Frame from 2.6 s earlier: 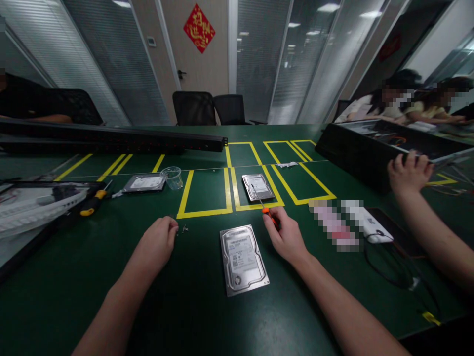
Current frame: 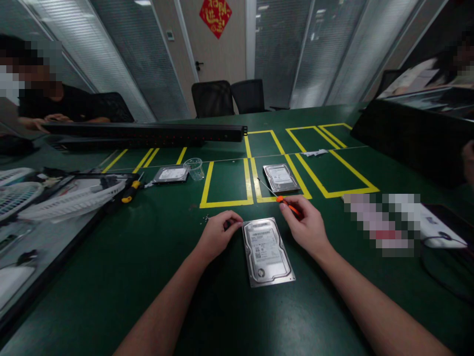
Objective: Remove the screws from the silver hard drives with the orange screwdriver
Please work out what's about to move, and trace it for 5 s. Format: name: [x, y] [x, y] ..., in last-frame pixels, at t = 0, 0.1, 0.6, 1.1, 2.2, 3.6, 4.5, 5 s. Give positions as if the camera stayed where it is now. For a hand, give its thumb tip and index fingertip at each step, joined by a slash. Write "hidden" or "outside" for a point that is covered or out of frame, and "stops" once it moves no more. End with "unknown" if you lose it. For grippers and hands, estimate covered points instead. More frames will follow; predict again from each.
orange and black screwdriver: [282, 200] [279, 199] [263, 184] [251, 190] [245, 198] [244, 201] stops
right hand: [282, 205]/[282, 204] [283, 206]/[280, 203] [269, 178]/[275, 162] [250, 189]/[245, 169] [243, 198]/[236, 178] [237, 189]/[239, 194] [239, 186]/[240, 192] [244, 185]/[233, 195]

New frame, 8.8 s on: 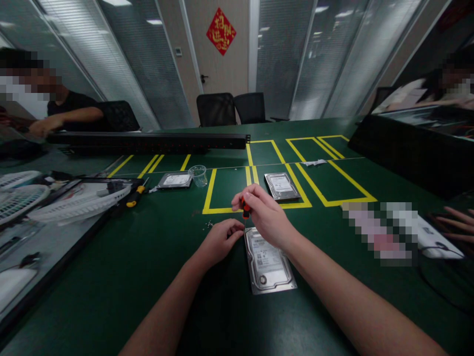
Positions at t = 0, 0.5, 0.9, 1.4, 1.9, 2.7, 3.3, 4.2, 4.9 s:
orange and black screwdriver: [245, 210] [249, 207] [247, 210] [248, 209] [246, 209] [260, 197] [289, 219] [293, 215] [296, 212]
left hand: [243, 233]/[245, 232] [242, 233]/[245, 231] [242, 232]/[245, 231] [243, 233]/[245, 232] [242, 232]/[245, 231] [238, 228]/[240, 221] [211, 219]/[206, 222] [214, 213]/[215, 217] [273, 223]/[278, 224]
right hand: [245, 193]/[243, 200] [249, 191]/[241, 202] [245, 194]/[247, 199] [248, 194]/[242, 205] [246, 193]/[237, 202] [264, 178]/[254, 191] [282, 221]/[282, 221] [287, 216]/[286, 218] [291, 213]/[289, 215]

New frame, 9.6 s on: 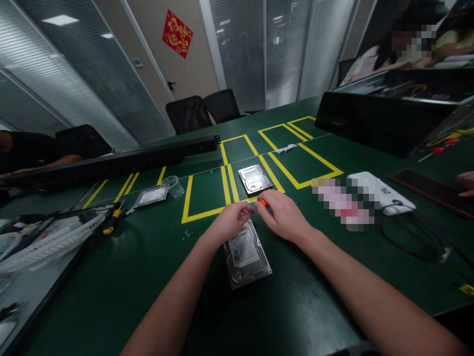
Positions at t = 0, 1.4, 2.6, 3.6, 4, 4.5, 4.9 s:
orange and black screwdriver: [263, 203] [268, 198] [249, 201] [242, 197] stops
left hand: [247, 216]/[253, 217] [237, 213]/[238, 205] [229, 238]/[226, 233] stops
right hand: [258, 203]/[261, 210] [262, 201]/[260, 203] [259, 181]/[251, 194] [246, 180]/[234, 187] [243, 181]/[236, 187] [238, 185]/[244, 187] [246, 180]/[233, 189]

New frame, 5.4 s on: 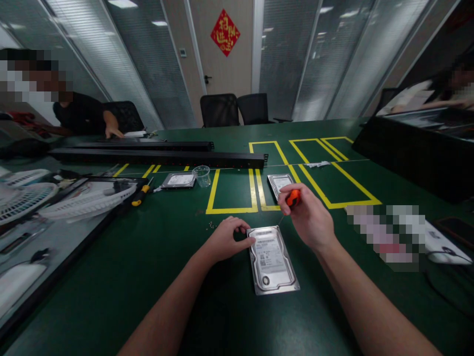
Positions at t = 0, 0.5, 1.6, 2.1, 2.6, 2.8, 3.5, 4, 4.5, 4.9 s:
right hand: [301, 187]/[285, 192] [289, 194]/[292, 194] [300, 189]/[286, 194] [295, 191]/[290, 192] [299, 188]/[286, 197] [294, 191]/[292, 197] [293, 192]/[289, 197] [299, 189]/[285, 193] [295, 191]/[290, 191] [294, 191]/[286, 198]

